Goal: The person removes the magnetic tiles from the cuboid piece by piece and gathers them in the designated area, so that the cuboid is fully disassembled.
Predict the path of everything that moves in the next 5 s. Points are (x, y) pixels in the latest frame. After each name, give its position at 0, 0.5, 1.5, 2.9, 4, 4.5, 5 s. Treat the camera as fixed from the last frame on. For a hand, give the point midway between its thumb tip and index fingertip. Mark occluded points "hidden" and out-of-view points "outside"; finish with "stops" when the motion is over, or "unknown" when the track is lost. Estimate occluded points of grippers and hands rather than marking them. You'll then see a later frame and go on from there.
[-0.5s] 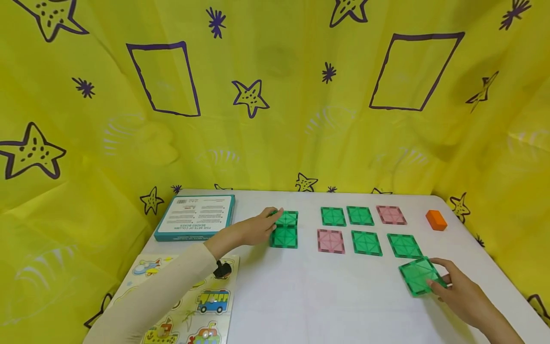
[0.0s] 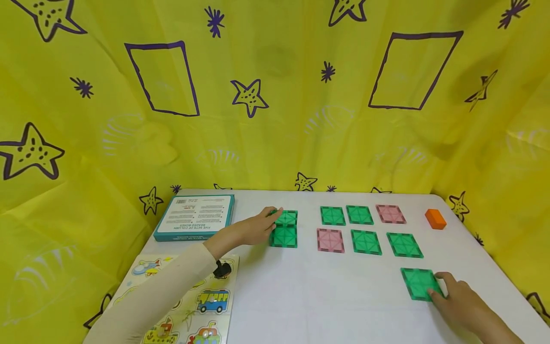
green square magnetic tile: (422, 284) (419, 284) (418, 272) stops
green square magnetic tile: (288, 218) (288, 218) (288, 218) (285, 216) (287, 214) (298, 207) (336, 217)
right hand: (439, 289) (433, 285) (311, 214) (290, 209) (289, 209) (304, 200) (346, 210)

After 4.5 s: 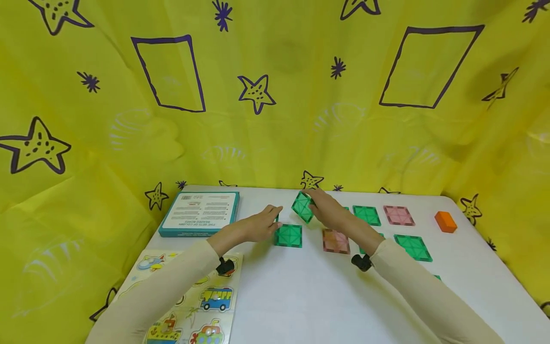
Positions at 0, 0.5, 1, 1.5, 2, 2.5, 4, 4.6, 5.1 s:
green square magnetic tile: (304, 206) (342, 218) (379, 261) (388, 283) (386, 285) (386, 286) (387, 292) stops
green square magnetic tile: (289, 236) (289, 236) (289, 236) (289, 236) (289, 236) (289, 236) (289, 235) (291, 237) (310, 234)
right hand: (310, 199) (353, 210) (389, 251) (402, 275) (400, 284) (390, 282) (293, 236) (295, 235) (314, 231)

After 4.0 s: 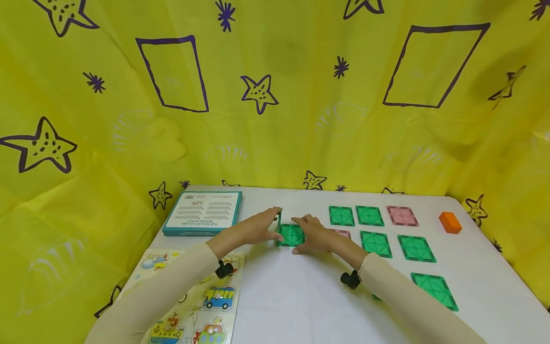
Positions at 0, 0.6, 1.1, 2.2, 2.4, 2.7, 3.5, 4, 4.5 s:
green square magnetic tile: (291, 235) (293, 237) (313, 234) (343, 273) (342, 275) stops
right hand: (295, 235) (297, 234) (316, 231) (345, 274) (343, 278) (345, 285) (313, 246) (286, 231) (280, 230)

